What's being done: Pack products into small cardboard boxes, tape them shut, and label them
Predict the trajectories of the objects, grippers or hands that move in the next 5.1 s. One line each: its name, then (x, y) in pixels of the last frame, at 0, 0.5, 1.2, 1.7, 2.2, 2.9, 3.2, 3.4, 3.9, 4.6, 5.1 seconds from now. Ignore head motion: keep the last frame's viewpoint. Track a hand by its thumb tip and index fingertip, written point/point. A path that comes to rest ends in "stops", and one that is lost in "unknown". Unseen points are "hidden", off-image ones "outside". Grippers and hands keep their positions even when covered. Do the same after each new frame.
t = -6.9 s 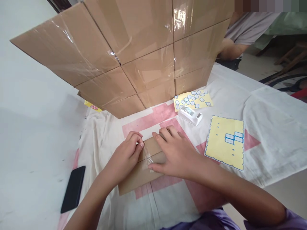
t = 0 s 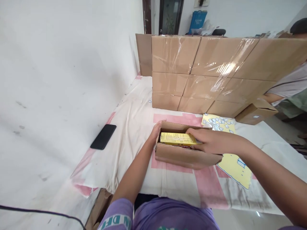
small brown cardboard box: (187, 148) (188, 145) (190, 140) (190, 141) (185, 137) (205, 130) (218, 131) (223, 133) (225, 138) (228, 143) (224, 143)
right hand: (194, 145)/(196, 143) (197, 145)/(196, 142) (225, 154)/(225, 138) (206, 157)/(204, 148) (205, 149)/(215, 126) (204, 143)/(205, 134) (227, 133)/(226, 127) (223, 129)/(223, 132) (213, 132)/(218, 133) (215, 133)/(218, 134) (214, 129)/(217, 128)

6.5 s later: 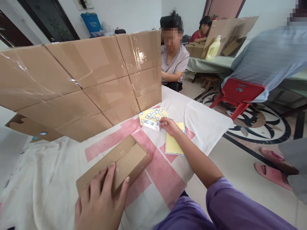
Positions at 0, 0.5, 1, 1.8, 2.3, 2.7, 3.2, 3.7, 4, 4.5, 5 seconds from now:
small brown cardboard box: (114, 167) (116, 166) (115, 164) (114, 163) (110, 165) (112, 171) (113, 175) (113, 177) (113, 176) (114, 174) (113, 170)
strip of clear tape: hidden hidden (160, 124) (157, 125) (150, 122) (120, 145) (110, 169) (108, 174) (105, 174) (109, 166) (111, 165)
left hand: (122, 179)/(110, 163) (122, 178)/(110, 163) (122, 177)/(110, 161) (122, 175)/(109, 160) (122, 174)/(111, 163) (122, 178)/(113, 166) (123, 178)/(114, 166) (123, 178)/(106, 171) (123, 178)/(115, 167) (124, 177)/(117, 171) (124, 178)/(117, 171)
right hand: (161, 120)/(162, 121) (162, 118)/(164, 120) (160, 125)/(170, 125) (159, 124)/(165, 126) (152, 124)/(157, 129) (123, 152)/(130, 150) (118, 170)/(121, 165) (118, 162)/(114, 164) (115, 164)/(111, 166) (114, 157)/(112, 157) (107, 169)/(106, 153)

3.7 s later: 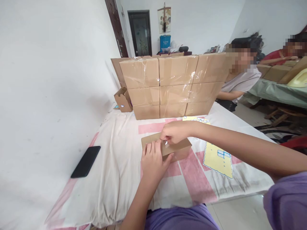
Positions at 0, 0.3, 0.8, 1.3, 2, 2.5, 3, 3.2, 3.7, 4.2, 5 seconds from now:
small brown cardboard box: (166, 147) (167, 147) (167, 147) (167, 146) (167, 147) (164, 150) (161, 148) (161, 146) (159, 146) (161, 146) (162, 147)
blue-bordered white label sticker: hidden hidden hidden hidden hidden hidden (196, 119) (195, 117) (195, 118) (193, 123) (190, 131)
blue-bordered white label sticker: hidden hidden hidden hidden hidden hidden hidden hidden hidden (189, 128) (183, 133)
left hand: (171, 152)/(161, 142) (170, 152)/(167, 143) (170, 153)/(167, 146) (171, 153)/(167, 146) (169, 151)/(167, 144) (166, 151)/(167, 143) (166, 150)/(166, 140) (166, 151)/(166, 141) (162, 151)/(162, 141) (165, 150)/(166, 141) (188, 132)/(186, 137)
right hand: (173, 140)/(173, 138) (170, 139)/(171, 139) (170, 135)/(169, 134) (162, 141)/(164, 131) (174, 115)/(176, 114) (192, 122)/(190, 122) (194, 118)/(196, 118) (193, 116)/(196, 117) (201, 116)/(198, 117) (196, 125)/(195, 123) (191, 130)/(191, 130)

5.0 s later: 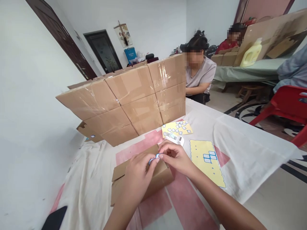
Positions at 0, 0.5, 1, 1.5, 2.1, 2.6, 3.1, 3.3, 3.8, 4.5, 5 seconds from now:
blue-bordered white label sticker: (158, 156) (159, 157) (150, 160) (152, 166) (154, 174) (161, 157) (162, 146) (165, 142) (164, 142) (165, 140) (167, 141)
blue-bordered white label sticker: (152, 160) (147, 164) (141, 168) (145, 171) (148, 176) (129, 162) (166, 126) (168, 127) (169, 126) (171, 124) hidden
left hand: (157, 158)/(157, 163) (154, 159)/(156, 165) (147, 165)/(148, 171) (152, 168)/(151, 174) (145, 175)/(147, 179) (129, 164)/(127, 168) (173, 127)/(170, 126) (175, 128)/(172, 127) unknown
right hand: (159, 156)/(159, 154) (160, 154)/(160, 158) (157, 157)/(154, 157) (155, 163)/(156, 167) (158, 173)/(157, 180) (166, 157)/(164, 160) (167, 148)/(167, 150) (169, 145)/(169, 147) (168, 145)/(168, 146) (169, 142)/(169, 145) (170, 138)/(171, 144)

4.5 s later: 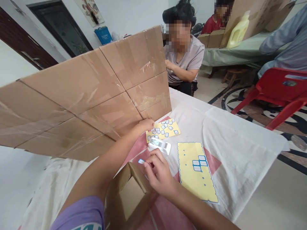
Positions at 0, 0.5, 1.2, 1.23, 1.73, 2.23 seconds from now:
small brown cardboard box: (130, 195) (130, 195) outside stops
blue-bordered white label sticker: (141, 161) (145, 162) outside (142, 229) (139, 216) (138, 215)
left hand: (156, 130)/(154, 127) (137, 144)/(134, 147) outside/(104, 204) outside/(104, 204) (93, 226)/(103, 205) (92, 227)/(103, 208)
right hand: (147, 164)/(146, 168) (148, 157)/(150, 165) outside outside/(146, 229) (142, 215)/(142, 217) (140, 217)/(141, 218)

